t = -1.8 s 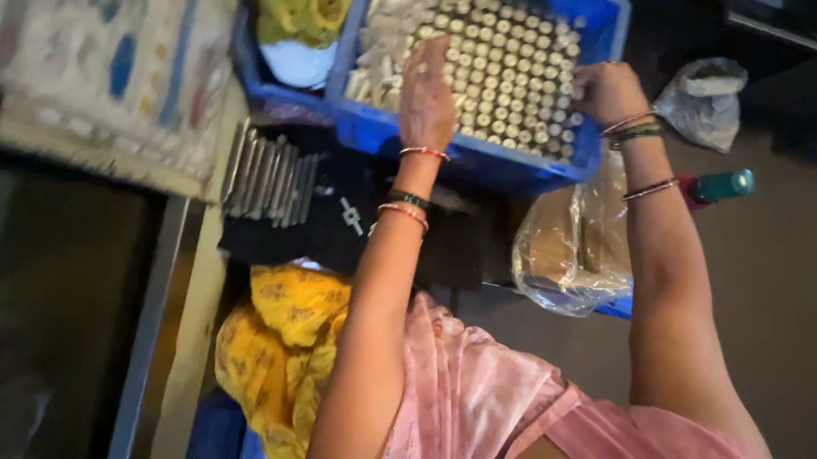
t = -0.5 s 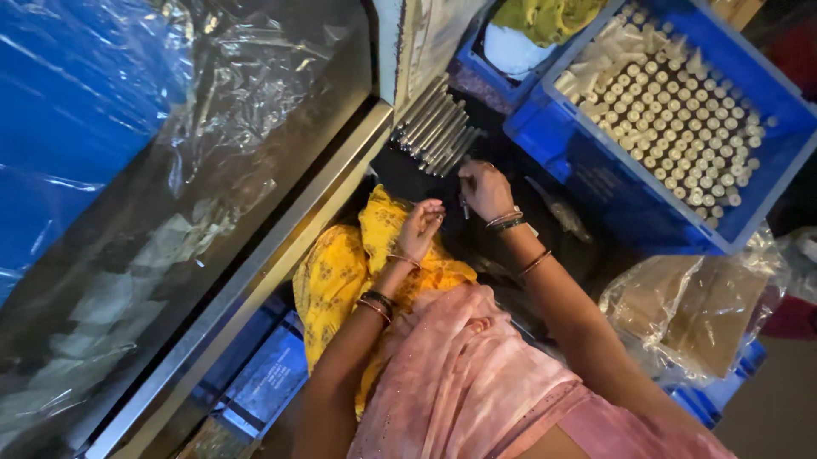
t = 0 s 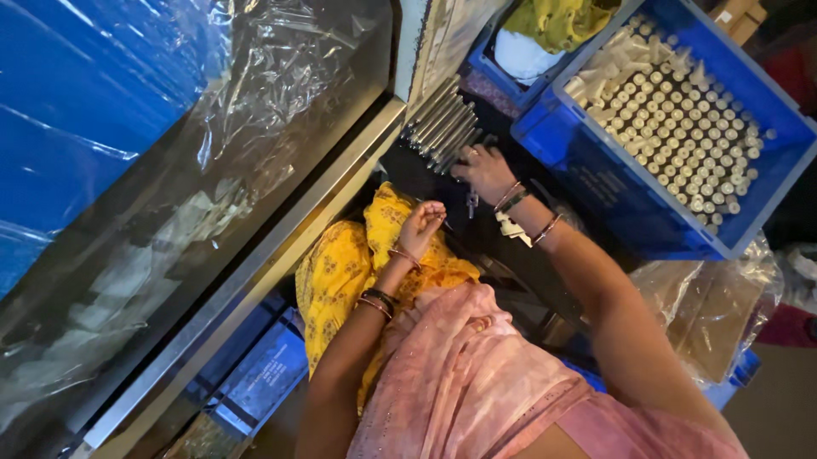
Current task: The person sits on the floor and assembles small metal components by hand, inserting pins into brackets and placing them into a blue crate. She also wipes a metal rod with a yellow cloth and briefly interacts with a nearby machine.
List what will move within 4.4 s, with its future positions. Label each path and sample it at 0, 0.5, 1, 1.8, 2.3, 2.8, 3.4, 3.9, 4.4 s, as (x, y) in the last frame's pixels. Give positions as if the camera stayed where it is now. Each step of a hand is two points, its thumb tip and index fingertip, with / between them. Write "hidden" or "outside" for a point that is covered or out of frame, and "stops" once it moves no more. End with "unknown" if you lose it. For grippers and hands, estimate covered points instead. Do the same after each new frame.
yellow-green cloth: (559, 20) (559, 20) (559, 20) (559, 20) (559, 20) outside (452, 133) (471, 158) (465, 175)
dark steel rod: hidden (460, 220) (480, 223) (493, 209) (502, 200) stops
left hand: (445, 213)/(444, 198) (460, 230)/(436, 218) (430, 222)/(416, 225) (413, 199)/(405, 205) (483, 151)/(473, 140) (431, 164)/(435, 152) (480, 137)/(486, 118) (460, 162)/(485, 158) (475, 196)/(477, 174)
right hand: (469, 182)/(451, 169) (490, 210)/(489, 201) (499, 227)/(489, 220) (471, 198)/(475, 196) (503, 210)/(498, 191) (523, 50)/(542, 41) (493, 140)/(496, 128) (468, 179)/(474, 163) (486, 144)/(477, 131)

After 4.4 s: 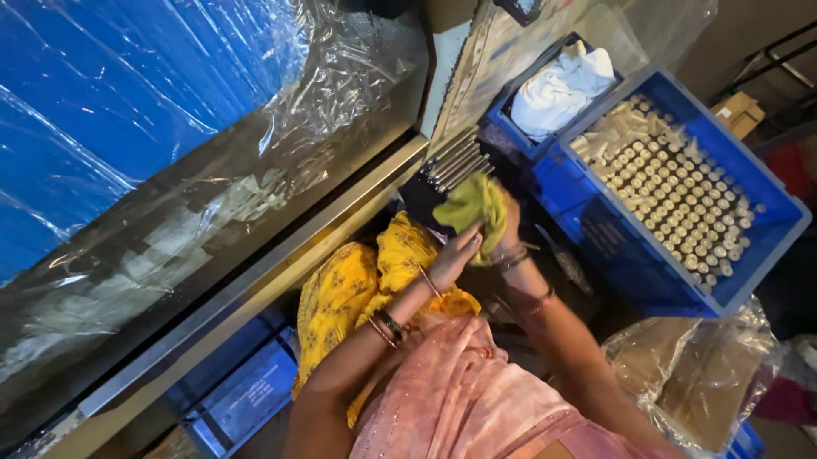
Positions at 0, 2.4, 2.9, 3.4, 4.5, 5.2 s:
yellow-green cloth: (474, 210) (568, 80) stops
sliding machine door with blue window: (172, 159) (89, 175) outside outside outside outside
shiny machined steel rod: hidden hidden hidden outside outside (173, 93)
small cross-shaped metal clamp: hidden hidden hidden hidden outside (123, 71)
left hand: (481, 233)/(486, 215) (441, 15)/outside (324, 102)/(282, 47) outside outside (148, 79)/(150, 60)

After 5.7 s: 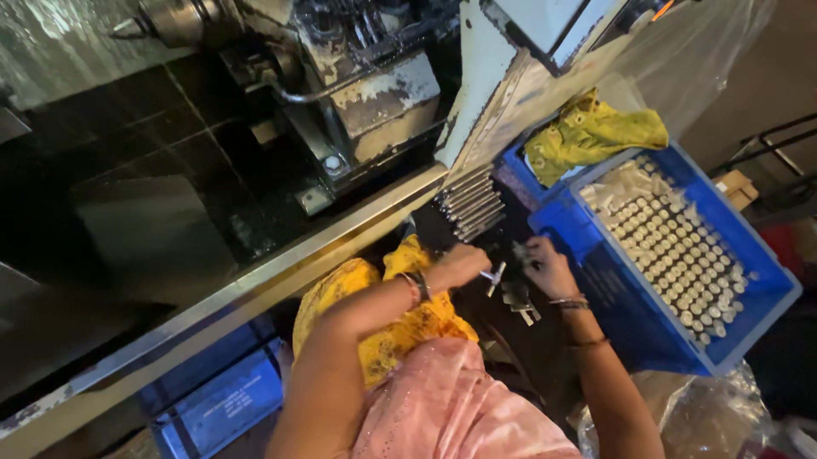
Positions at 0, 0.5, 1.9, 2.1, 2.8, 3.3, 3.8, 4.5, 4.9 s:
sliding machine door with blue window: (25, 312) (25, 312) (25, 312) (25, 312) (25, 312) (25, 312) (25, 312) (25, 312) (61, 239)
dark steel rod: (535, 264) (509, 175) (57, 44) (60, 46) (53, 49) (51, 52) (60, 47) stops
small cross-shaped metal clamp: (521, 252) (493, 197) outside outside stops
left hand: (485, 267)/(484, 270) (491, 230)/(493, 215) outside/(62, 5) outside outside outside (133, 15)/(125, 8) unknown
right hand: (524, 265)/(529, 244) (507, 193)/(526, 156) (645, 24)/(644, 30) (660, 21)/(661, 34) (666, 31)/(660, 43) (696, 27)/(663, 44) (692, 27)/(657, 43) (651, 35)/(637, 50) (671, 30)/(645, 49)

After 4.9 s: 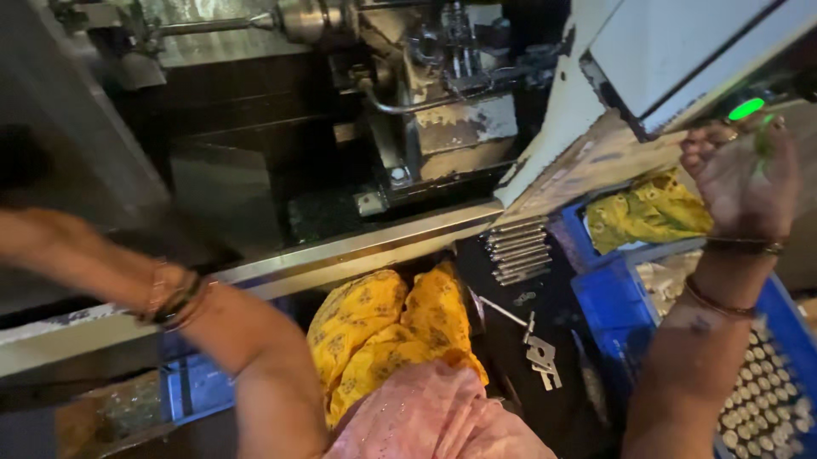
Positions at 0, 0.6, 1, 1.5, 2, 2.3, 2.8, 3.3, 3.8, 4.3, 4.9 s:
sliding machine door with blue window: (123, 175) (212, 130) (267, 138) (314, 185) stops
shiny machined steel rod: (503, 311) (503, 311) (495, 311) (516, 320) (608, 364) (570, 359) (559, 373) (503, 320) (492, 325) (488, 321) (484, 317)
small flat metal gauge: hidden hidden hidden hidden (539, 356) (541, 356) (543, 359) (485, 327) (475, 329) stops
right hand: (774, 130)/(741, 143) (584, 238)/(571, 239) (506, 315)/(506, 307) (518, 325)/(516, 319) (629, 357)/(617, 350) (548, 360)/(555, 358) (539, 372)/(544, 374) (491, 329)/(494, 319) (499, 341)/(497, 325) (496, 337)/(493, 322) (493, 332)/(492, 320)

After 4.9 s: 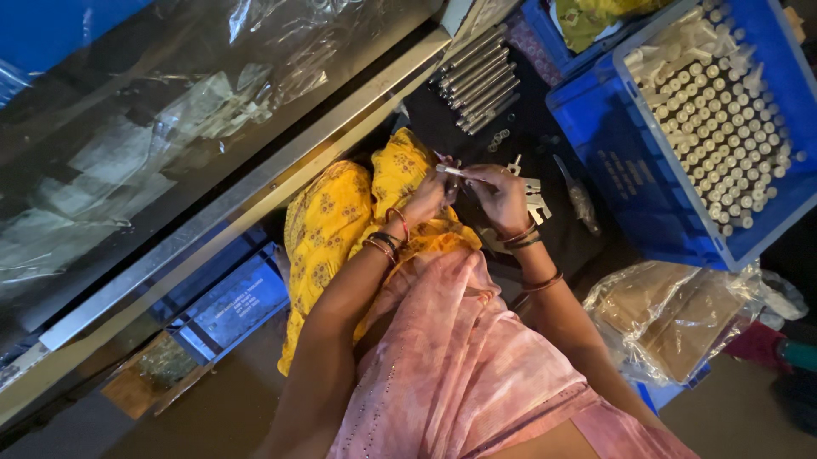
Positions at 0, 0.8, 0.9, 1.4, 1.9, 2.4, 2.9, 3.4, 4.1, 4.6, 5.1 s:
shiny machined steel rod: (460, 173) (482, 176) (482, 176) (477, 185) (504, 207) (527, 184) (476, 188) (486, 175) (459, 191) (542, 177) (533, 169)
small flat metal gauge: (452, 181) (476, 192) (476, 192) (470, 197) (451, 184) (447, 194) hidden hidden hidden hidden hidden
dark notched metal gauge: hidden (528, 188) (528, 188) (528, 188) (528, 188) (522, 195) (455, 202) (464, 191) (451, 198) (461, 189) (447, 198)
notched steel gauge plate: (529, 198) (529, 198) (529, 198) (529, 198) (529, 198) (529, 198) (529, 198) (529, 198) (529, 198) (527, 194) (525, 181)
left hand: (448, 160)/(457, 170) (468, 181)/(470, 197) (468, 182)/(468, 200) (464, 178)/(472, 186) (457, 157)/(455, 170) (455, 162)/(461, 174) (467, 180)/(479, 187) (462, 176)/(472, 183) (462, 177)/(474, 181) (452, 162)/(468, 181) (455, 164)/(463, 180)
right hand: (471, 182)/(467, 170) (457, 197)/(477, 180) (456, 198)/(475, 183) (449, 207)/(469, 186) (491, 197)/(507, 214) (516, 201)/(533, 196) (476, 198)/(482, 184) (459, 213)/(481, 160) (459, 210)/(460, 181) (523, 194)/(541, 197) (509, 189)/(522, 183)

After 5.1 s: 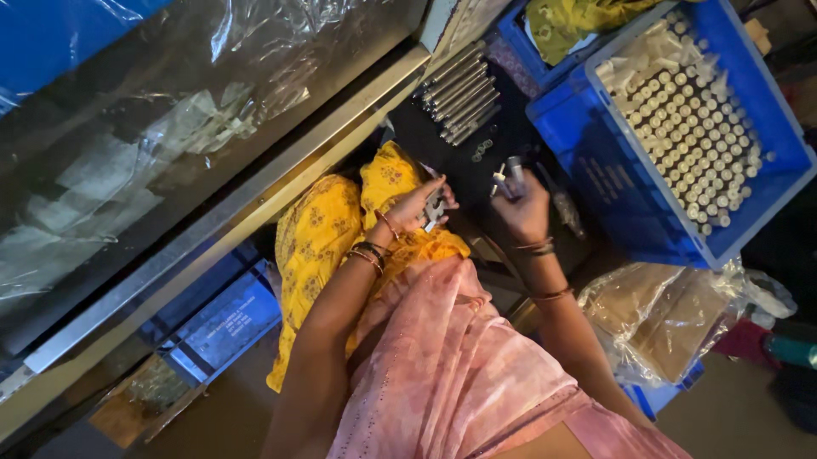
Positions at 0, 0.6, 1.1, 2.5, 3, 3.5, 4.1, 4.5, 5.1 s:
shiny machined steel rod: (517, 175) (469, 188) (456, 204) (482, 182) (486, 162) (479, 184) (459, 195) (459, 208) (524, 226)
notched steel gauge plate: (508, 186) (446, 200) (445, 208) (435, 220) (433, 217) (432, 222) (426, 223) (425, 224) hidden
U-slotted steel gauge plate: (524, 216) (524, 216) (524, 216) (464, 206) (454, 186) (454, 193) (452, 192) (448, 210) (505, 206)
left hand: (442, 173)/(450, 188) (442, 180)/(452, 194) (448, 193)/(457, 189) (459, 195)/(467, 194) (448, 187)/(456, 184) (450, 199)/(450, 191) (448, 197)/(455, 200) (452, 194)/(458, 203) (502, 190)/(496, 205)
right hand: (495, 195)/(507, 189) (445, 221)/(462, 180) (439, 219)/(450, 204) (467, 210)/(482, 194) (492, 184)/(491, 165) (465, 196)/(470, 175) (437, 201)/(451, 195) (459, 226)/(457, 209) (512, 217)/(510, 223)

